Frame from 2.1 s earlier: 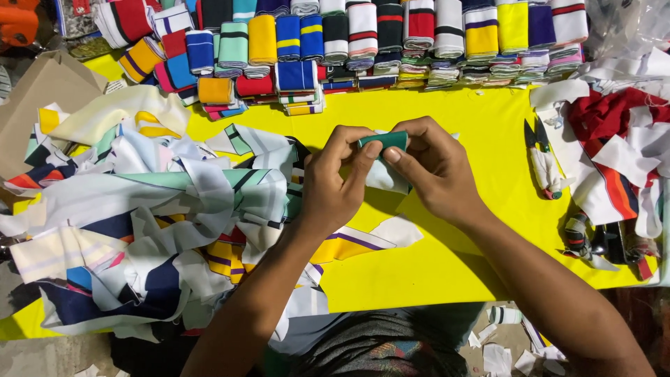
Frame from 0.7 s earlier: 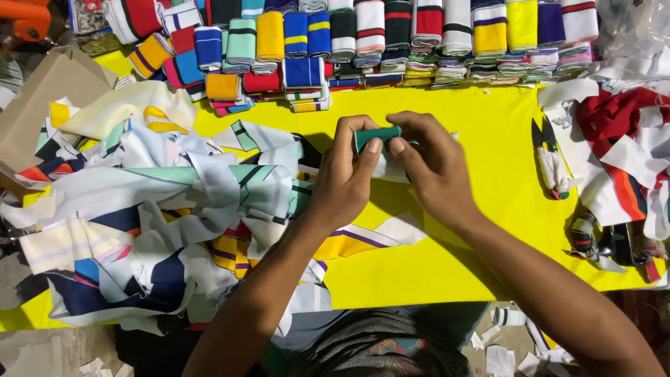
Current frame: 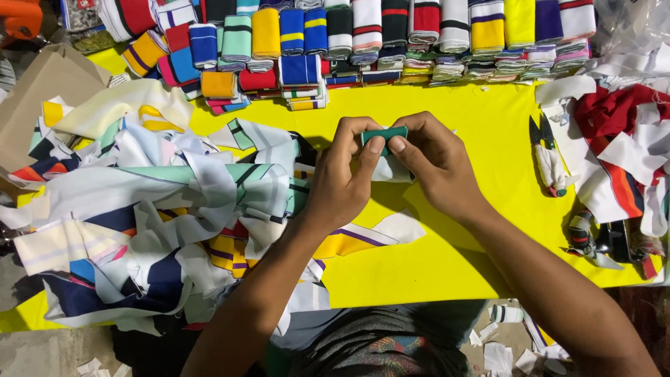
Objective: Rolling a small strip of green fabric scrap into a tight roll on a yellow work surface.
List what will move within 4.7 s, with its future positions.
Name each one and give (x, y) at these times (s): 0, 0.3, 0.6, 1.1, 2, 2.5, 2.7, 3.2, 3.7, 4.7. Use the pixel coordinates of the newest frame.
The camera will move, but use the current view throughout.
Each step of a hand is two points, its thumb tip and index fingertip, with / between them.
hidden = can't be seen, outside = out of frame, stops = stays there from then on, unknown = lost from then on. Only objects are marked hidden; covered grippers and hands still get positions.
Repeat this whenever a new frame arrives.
left hand: (374, 144)/(378, 136) (375, 143)/(376, 135) (380, 150)/(378, 129) (367, 144)/(379, 128) (380, 147)/(378, 137) (378, 147)/(378, 146) (383, 152)/(380, 149) (379, 151)/(379, 141) (381, 149)/(384, 128) (383, 149)/(381, 130)
right hand: (399, 144)/(390, 135) (400, 141)/(392, 130) (404, 141)/(396, 125) (422, 142)/(403, 128) (403, 142)/(393, 129) (405, 145)/(395, 141) (405, 145)/(396, 142) (400, 147)/(397, 139) (402, 143)/(400, 125) (402, 138)/(391, 122)

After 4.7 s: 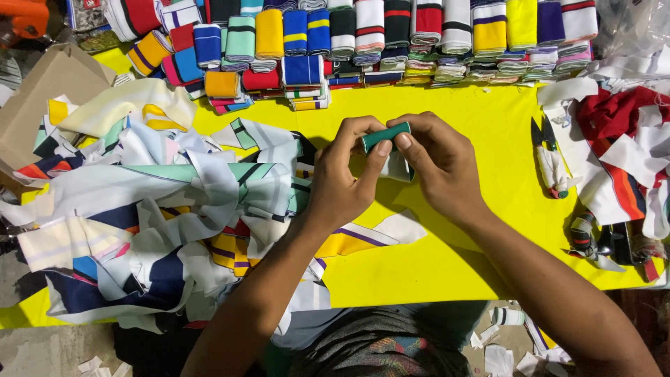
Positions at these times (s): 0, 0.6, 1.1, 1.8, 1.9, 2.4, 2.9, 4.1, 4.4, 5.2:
left hand: (383, 148)/(382, 129) (383, 148)/(381, 134) (385, 151)/(385, 131) (374, 144)/(384, 122) (363, 141)/(382, 122) (381, 149)/(377, 117) (384, 151)/(383, 136) (383, 147)/(384, 137) (377, 143)/(379, 135) (373, 150)/(376, 129)
right hand: (402, 137)/(392, 121) (405, 142)/(396, 134) (407, 141)/(399, 131) (405, 142)/(402, 121) (406, 145)/(402, 127) (400, 141)/(393, 123) (402, 144)/(395, 132) (407, 140)/(395, 133) (400, 148)/(393, 132) (413, 147)/(397, 129)

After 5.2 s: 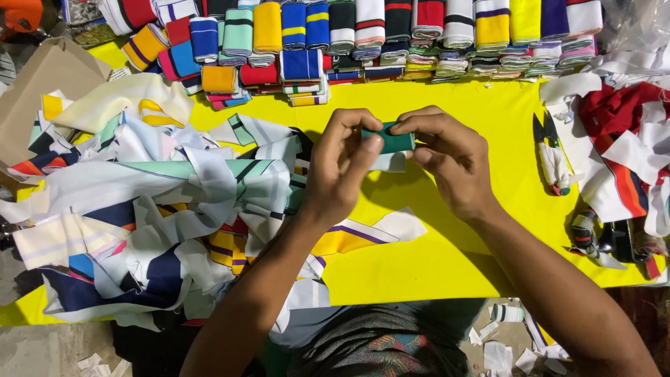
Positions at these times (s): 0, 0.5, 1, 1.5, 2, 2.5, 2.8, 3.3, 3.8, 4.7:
left hand: (375, 147)/(377, 125) (379, 145)/(380, 121) (382, 145)/(384, 125) (384, 143)/(380, 120) (379, 145)/(378, 122) (385, 149)/(380, 120) (383, 142)/(388, 136) (382, 142)/(387, 130) (380, 141)/(386, 121) (386, 149)/(382, 119)
right hand: (415, 144)/(399, 125) (405, 137)/(406, 100) (405, 142)/(400, 125) (403, 141)/(399, 120) (409, 139)/(402, 118) (403, 137)/(394, 109) (401, 138)/(398, 127) (410, 136)/(402, 123) (407, 142)/(398, 124) (410, 135)/(404, 98)

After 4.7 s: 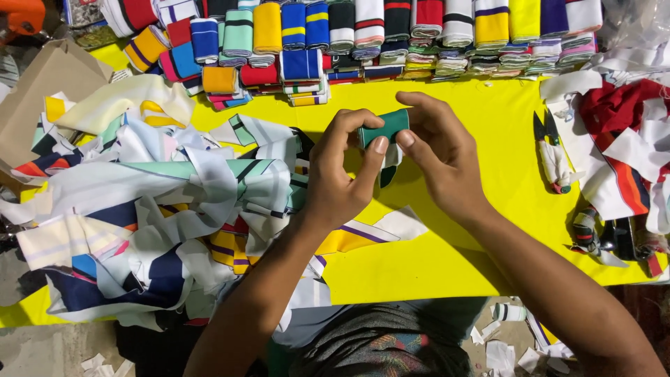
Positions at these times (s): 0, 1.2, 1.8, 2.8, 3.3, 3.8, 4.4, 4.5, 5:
green and white fabric strip roll: (384, 128) (448, 94) (396, 130) (387, 133) stops
left hand: (384, 148)/(380, 119) (412, 172)/(367, 194) (382, 144)/(378, 125) (385, 148)/(387, 124) (380, 143)/(381, 125) (383, 154)/(380, 128) (384, 149)/(380, 125) (385, 148)/(381, 124) (379, 143)/(383, 124)
right hand: (408, 134)/(402, 98) (465, 105)/(463, 87) (412, 140)/(406, 117) (401, 142)/(403, 107) (396, 142)/(390, 120) (407, 145)/(400, 118) (398, 142)/(389, 124) stops

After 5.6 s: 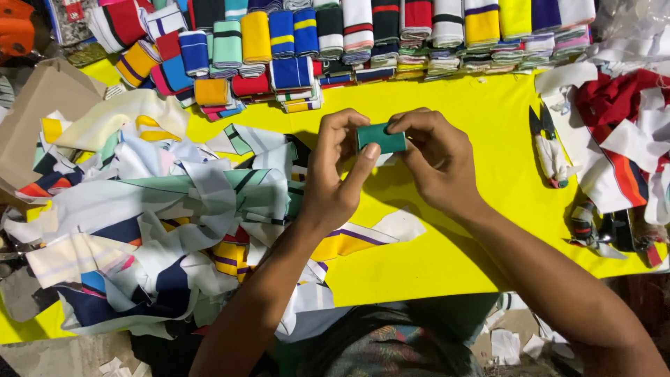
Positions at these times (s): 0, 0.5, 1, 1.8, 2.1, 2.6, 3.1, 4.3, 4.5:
left hand: (372, 151)/(364, 120) (378, 150)/(377, 131) (374, 144)/(379, 134) (376, 152)/(377, 128) (371, 152)/(367, 128) (378, 149)/(368, 120) (383, 152)/(377, 139) (370, 152)/(375, 132) (374, 153)/(371, 131)
right hand: (402, 141)/(396, 127) (401, 142)/(407, 115) (400, 143)/(394, 130) (396, 146)/(388, 119) (399, 145)/(392, 123) (397, 144)/(394, 127) (399, 144)/(392, 125) (394, 158)/(382, 140) (392, 165)/(382, 146)

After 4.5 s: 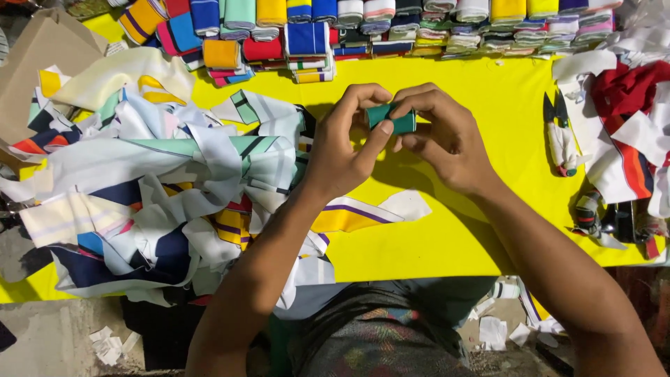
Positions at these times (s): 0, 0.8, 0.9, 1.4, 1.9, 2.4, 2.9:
green and white fabric strip roll: (390, 118) (406, 110) (407, 112) (465, 98) outside outside hidden
left hand: (388, 118)/(386, 96) (407, 132)/(395, 117) (407, 131)/(395, 119) (422, 145)/(404, 147) (480, 172)/(472, 161) (584, 26)/outside (592, 19)/outside
right hand: (403, 135)/(395, 115) (416, 112)/(417, 74) (415, 112)/(418, 76) (473, 101)/(483, 68) outside outside outside

